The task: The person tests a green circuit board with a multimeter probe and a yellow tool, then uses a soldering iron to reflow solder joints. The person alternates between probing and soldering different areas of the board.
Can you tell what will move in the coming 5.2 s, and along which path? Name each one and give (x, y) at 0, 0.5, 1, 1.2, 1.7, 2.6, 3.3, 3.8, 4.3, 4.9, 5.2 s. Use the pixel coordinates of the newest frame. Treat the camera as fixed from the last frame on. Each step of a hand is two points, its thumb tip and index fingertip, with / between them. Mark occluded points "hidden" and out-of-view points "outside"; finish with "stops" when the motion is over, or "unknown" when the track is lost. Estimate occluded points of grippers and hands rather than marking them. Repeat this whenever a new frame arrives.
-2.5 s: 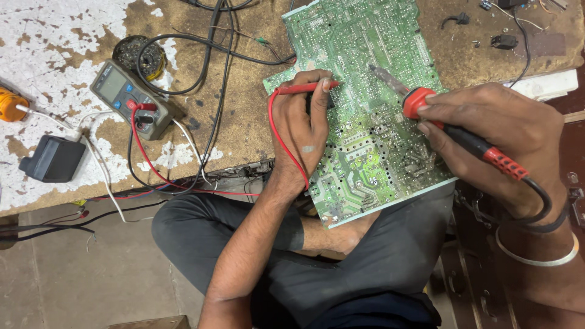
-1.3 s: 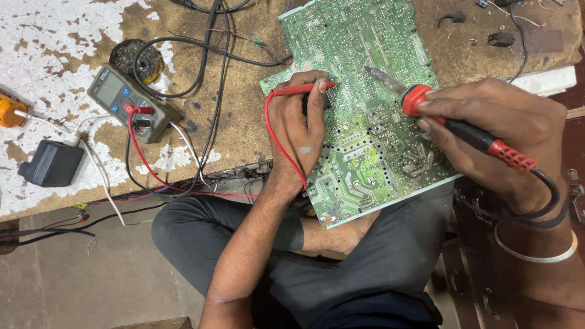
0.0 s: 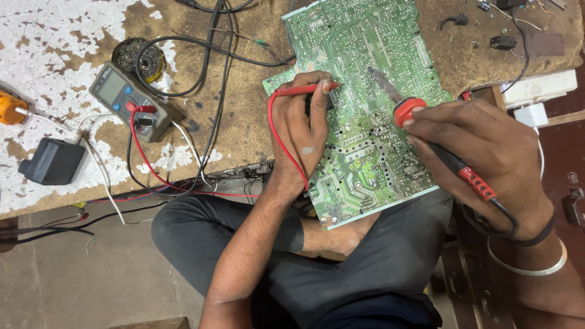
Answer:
red and black soldering iron: (425, 133) (430, 131) (438, 126) (441, 124) (451, 117) (578, 8) (549, 19) stops
red multimeter probe: (307, 89) (306, 89) (306, 88) (305, 89) (307, 90) (313, 84) (308, 87) (291, 98) (291, 98) (299, 97) (304, 98)
left hand: (325, 84)/(327, 80) (324, 83)/(327, 80) (324, 81)/(327, 79) (323, 82)/(326, 80) (323, 82)/(327, 80) (328, 76)/(332, 76) (324, 79)/(332, 79) (311, 88)/(316, 78) (311, 88)/(316, 78) (314, 87)/(321, 82) (320, 90)/(325, 87)
right hand: (413, 140)/(413, 127) (419, 151)/(415, 130) (423, 143)/(418, 120) (424, 143)/(423, 120) (444, 128)/(447, 110) (584, 22)/outside outside (413, 8)/outside (419, 9)/outside outside outside

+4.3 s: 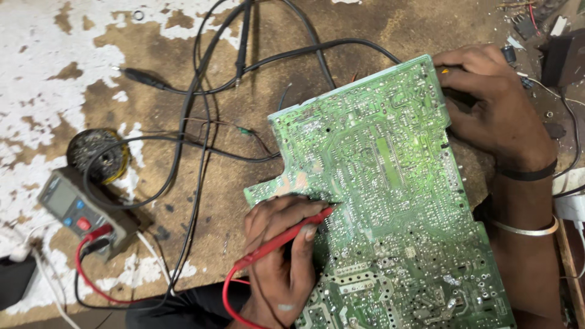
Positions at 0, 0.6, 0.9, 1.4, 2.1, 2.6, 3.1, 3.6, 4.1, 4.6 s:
red multimeter probe: (286, 238) (295, 232) (301, 237) (293, 234) (289, 230) stops
yellow tweezers: (444, 70) (470, 72) outside (376, 192) (370, 163) (376, 174) (370, 165) stops
left hand: (310, 224)/(316, 207) (314, 224)/(322, 212) (321, 232)/(327, 222) (313, 229)/(320, 216) (310, 221)/(314, 209) stops
right hand: (436, 101)/(432, 81) (470, 66)/(480, 54) outside/(582, 39) (362, 121)/(362, 136) (356, 133)/(356, 142) (362, 171)/(356, 165) (358, 161)/(348, 157) stops

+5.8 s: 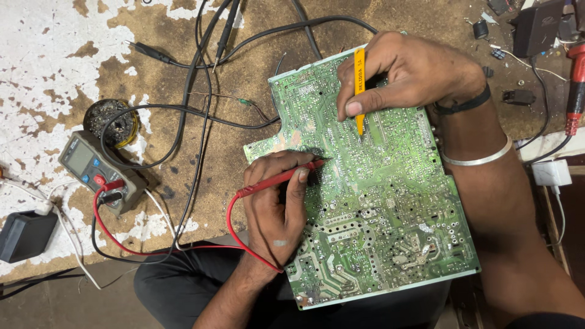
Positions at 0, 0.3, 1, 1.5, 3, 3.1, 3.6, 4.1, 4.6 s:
red multimeter probe: (282, 178) (283, 177) (282, 178) (283, 178) (279, 175) (277, 175) (278, 177) (274, 172) (220, 175)
yellow tweezers: (359, 92) (359, 91) (359, 91) (361, 91) (363, 83) (362, 84) (350, 83) (352, 71) (351, 71)
green circuit board: (367, 174) (367, 174) (367, 174) (367, 174) (367, 174) (367, 174) (367, 174) (355, 209) (354, 212)
left hand: (303, 168)/(307, 160) (303, 168)/(307, 159) (304, 169)/(307, 161) (304, 168)/(308, 159) (297, 168)/(304, 158) (296, 169)/(303, 158) (297, 171)/(302, 161) (292, 172)/(300, 165) (231, 170)/(254, 155)
right hand: (351, 115)/(343, 113) (349, 115)/(341, 113) (349, 113)/(340, 111) (350, 112)/(342, 110) (353, 107)/(343, 105) (351, 109)/(342, 107) (340, 102)/(333, 101) (339, 79)/(333, 84) (345, 81)/(333, 86)

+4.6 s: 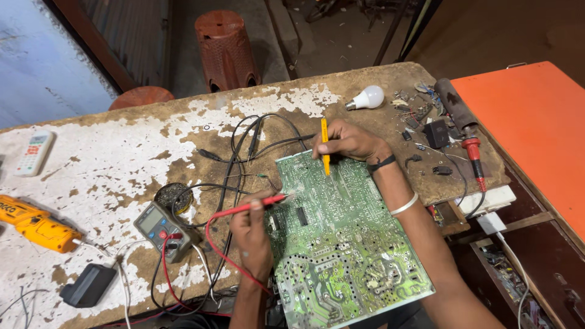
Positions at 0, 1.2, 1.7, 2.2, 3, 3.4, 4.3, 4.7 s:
red multimeter probe: (250, 207) (265, 200) (262, 200) stops
yellow tweezers: (325, 146) (310, 151) (316, 156) (316, 159) (304, 178) (310, 149) (316, 162) (306, 183)
green circuit board: (340, 233) (327, 218) stops
left hand: (257, 201)/(271, 195) (280, 194)/(282, 192) (275, 193)/(280, 195) stops
right hand: (322, 150)/(317, 156) (304, 156)/(304, 163) (309, 161)/(310, 168) (310, 165)/(312, 171) (303, 193)/(320, 189) (301, 147)/(308, 163) (307, 167)/(313, 177) (302, 193)/(323, 188)

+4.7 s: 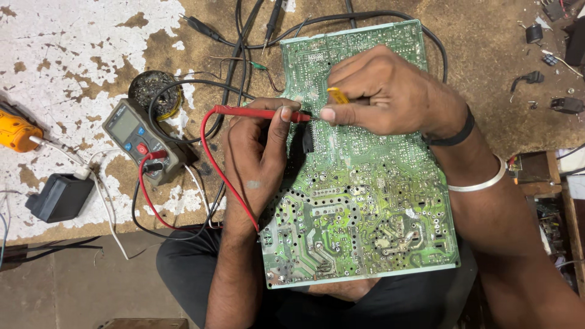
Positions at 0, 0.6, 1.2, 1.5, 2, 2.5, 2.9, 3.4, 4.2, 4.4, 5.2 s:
yellow tweezers: (339, 98) (355, 63) (358, 60) (357, 58) (352, 65) (360, 82) (356, 54) (357, 58) (357, 60) (355, 59) (504, 54)
right hand: (329, 115)/(363, 109) (337, 70)/(340, 89) (335, 70)/(339, 85) (334, 70)/(338, 85) (330, 81)/(333, 90) (328, 110)/(335, 112) (333, 69)/(337, 88) (334, 70)/(336, 89) (334, 75)/(337, 91) (336, 73)/(338, 89) outside

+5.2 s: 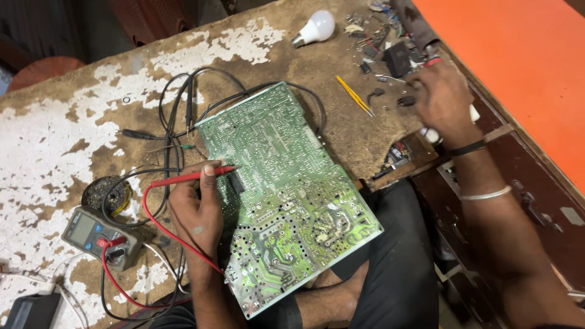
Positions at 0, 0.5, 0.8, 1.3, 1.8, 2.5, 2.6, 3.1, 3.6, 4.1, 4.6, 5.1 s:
red and black soldering iron: (434, 63) (440, 83) (489, 80) (517, 113) (507, 123) (483, 139) (481, 132) (436, 101) (316, 147) (311, 150) (309, 151) (321, 149)
red multimeter probe: (194, 176) (196, 175) (193, 176) (196, 172) (192, 172) (196, 174) (194, 171) (199, 171) (202, 169) stops
right hand: (403, 91)/(406, 80) (458, 101)/(435, 85) (479, 99)/(486, 85) (523, 112)/(517, 110) (496, 128)/(498, 118) (475, 145)/(468, 131) (478, 144)/(474, 130) (427, 130)/(426, 118) (324, 152)/(317, 133) (324, 160)/(310, 146) (320, 160)/(307, 148) (336, 162)/(319, 148)

